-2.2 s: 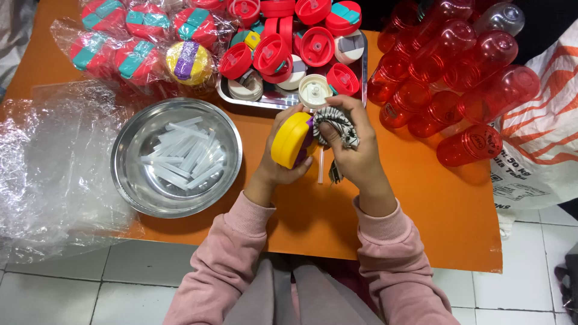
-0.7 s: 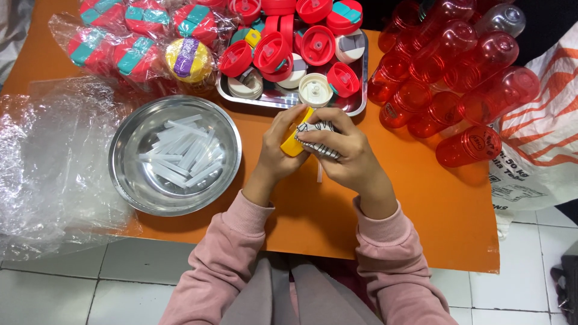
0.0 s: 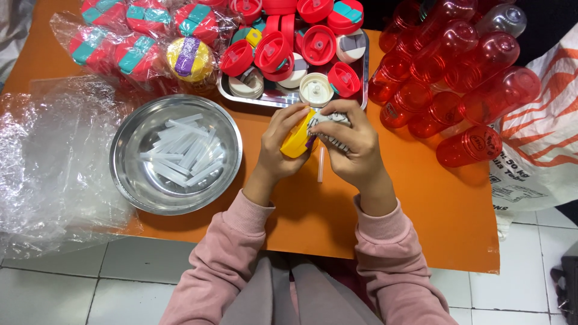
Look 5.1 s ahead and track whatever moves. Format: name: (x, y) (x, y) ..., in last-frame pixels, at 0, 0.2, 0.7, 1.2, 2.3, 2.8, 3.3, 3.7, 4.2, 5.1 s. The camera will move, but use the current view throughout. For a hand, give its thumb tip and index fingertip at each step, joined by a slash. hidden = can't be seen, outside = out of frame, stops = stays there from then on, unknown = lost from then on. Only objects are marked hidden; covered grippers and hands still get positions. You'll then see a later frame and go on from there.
yellow lid with purple flap: (299, 135) (298, 132) (298, 139) (298, 147) (293, 148) (273, 130) (275, 124) (296, 137) (288, 134) (284, 130)
black and white striped cloth: (331, 130) (324, 137) (321, 136) (330, 130) (325, 138) (311, 142) (312, 141) (325, 128) (318, 132) (309, 138)
left hand: (315, 141)/(309, 109) (315, 140)/(307, 105) (317, 144)/(309, 111) (314, 153)/(304, 121) (282, 150)/(304, 119) (255, 122)/(276, 112) (257, 121)/(261, 92) (264, 129)/(304, 105) (250, 126)/(294, 104) (251, 143)/(278, 102)
right hand: (319, 130)/(312, 131) (313, 137)/(306, 140) (308, 137)/(303, 136) (318, 128)/(311, 123) (316, 138)/(307, 133) (299, 144)/(293, 137) (300, 143)/(294, 137) (316, 123)/(309, 119) (307, 128)/(301, 128) (311, 133)/(297, 133)

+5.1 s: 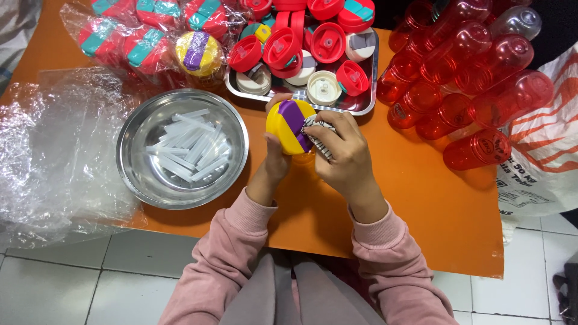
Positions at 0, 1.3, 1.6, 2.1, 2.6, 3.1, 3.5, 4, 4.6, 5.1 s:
yellow lid with purple flap: (292, 127) (293, 132) (299, 138) (297, 133) (296, 128) (289, 129) (284, 125) (276, 116) (292, 122) (301, 124)
black and white striped cloth: (318, 135) (307, 144) (309, 145) (307, 142) (298, 151) (314, 144) (304, 148) (326, 132) (336, 132) (344, 132)
left hand: (259, 139)/(287, 99) (260, 152)/(297, 108) (263, 152)/(308, 112) (257, 138)/(305, 107) (258, 130)/(299, 102) (258, 126)/(292, 97) (250, 126)/(278, 97) (239, 115)/(288, 94) (263, 141)/(289, 93) (275, 138)/(300, 102)
right hand: (320, 131)/(305, 131) (303, 137)/(296, 134) (310, 142)/(298, 138) (316, 138)/(294, 135) (308, 146)/(286, 150) (324, 142)/(302, 144) (312, 149)/(291, 145) (324, 127)/(313, 125) (328, 123)/(322, 122) (331, 121)/(330, 117)

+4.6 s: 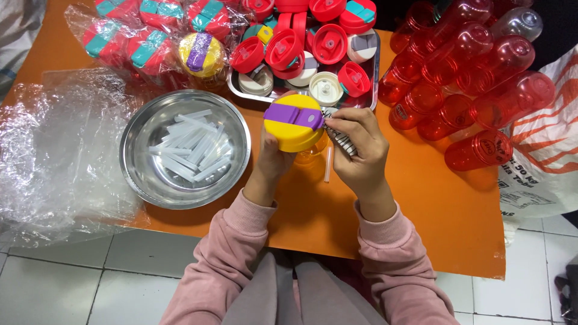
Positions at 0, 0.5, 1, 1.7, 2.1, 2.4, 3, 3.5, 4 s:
yellow lid with purple flap: (294, 122) (303, 124) (304, 132) (313, 147) (310, 150) (309, 149) (312, 156) (313, 138) (314, 144)
black and white striped cloth: (338, 132) (346, 132) (341, 134) (323, 145) (333, 141) (328, 138) (321, 142) (332, 147) (335, 147)
left hand: (266, 141)/(292, 93) (277, 138)/(302, 103) (273, 123)/(310, 101) (291, 121)/(323, 125) (293, 120)/(329, 129) (293, 122)/(330, 133) (298, 123)/(330, 137) (287, 118)/(324, 106) (287, 128)/(327, 114)
right hand: (330, 123)/(324, 122) (333, 121)/(332, 116) (335, 132)/(337, 120) (344, 154)/(316, 139) (341, 142)/(348, 117) (329, 151)/(325, 122) (331, 141)/(314, 146) (326, 160)/(328, 129) (331, 150)/(330, 135)

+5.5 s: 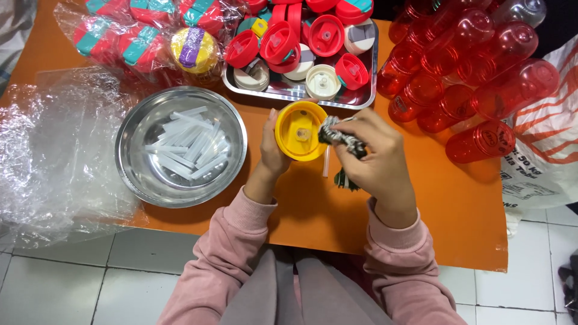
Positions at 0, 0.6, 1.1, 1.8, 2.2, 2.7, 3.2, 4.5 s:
yellow lid with purple flap: (302, 131) (313, 143) (312, 149) (308, 140) (297, 128) (296, 127) (292, 131) (304, 133)
black and white striped cloth: (341, 139) (322, 133) (321, 140) (324, 140) (316, 143) (344, 125) (313, 136) (326, 119)
left hand: (276, 112)/(313, 102) (297, 117)/(330, 112) (297, 120)/(328, 118) (283, 119)/(320, 108) (263, 125)/(286, 96) (255, 121)/(288, 95) (251, 126)/(284, 101) (271, 122)/(301, 104)
right hand: (336, 139)/(329, 128) (323, 144)/(315, 134) (308, 151)/(310, 142) (323, 147)/(309, 143) (311, 148)/(311, 142) (339, 129)/(333, 125) (329, 143)/(311, 143) (335, 131)/(318, 125)

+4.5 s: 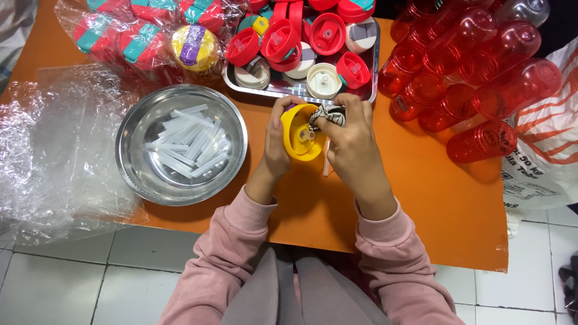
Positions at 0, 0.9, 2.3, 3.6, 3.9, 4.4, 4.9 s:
yellow lid with purple flap: (304, 132) (309, 151) (287, 115) (293, 113) (302, 119) (297, 126) (294, 132)
black and white striped cloth: (327, 117) (315, 132) (345, 128) (331, 113) (361, 108) (365, 109) (335, 131)
left hand: (272, 120)/(302, 103) (297, 115)/(325, 121) (245, 114)/(291, 92) (250, 121)/(287, 84) (315, 160)/(286, 85) (291, 144)/(292, 92) (261, 105)/(307, 104)
right hand: (335, 130)/(319, 124) (307, 133)/(307, 141) (354, 128)/(338, 122) (317, 126)/(320, 108) (352, 113)/(346, 100) (348, 121)/(339, 110) (308, 151)/(310, 134)

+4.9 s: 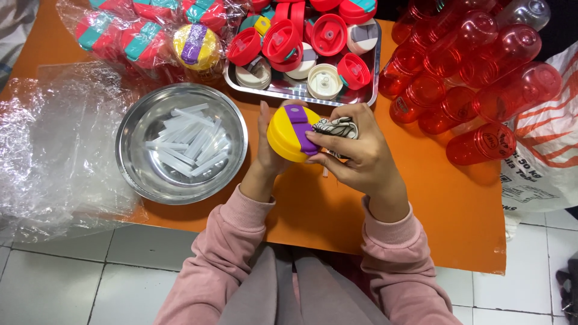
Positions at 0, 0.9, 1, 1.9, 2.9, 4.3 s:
black and white striped cloth: (335, 132) (310, 129) (310, 129) (337, 118) (323, 139) (320, 141)
left hand: (262, 106)/(307, 105) (275, 116)/(299, 103) (276, 117)/(299, 105) (290, 128)/(301, 105) (281, 140)/(285, 96) (292, 146)/(283, 97)
right hand: (308, 151)/(310, 135) (290, 153)/(292, 125) (291, 152)/(293, 124) (323, 136)/(313, 114) (331, 148)/(307, 135) (327, 155)/(307, 137)

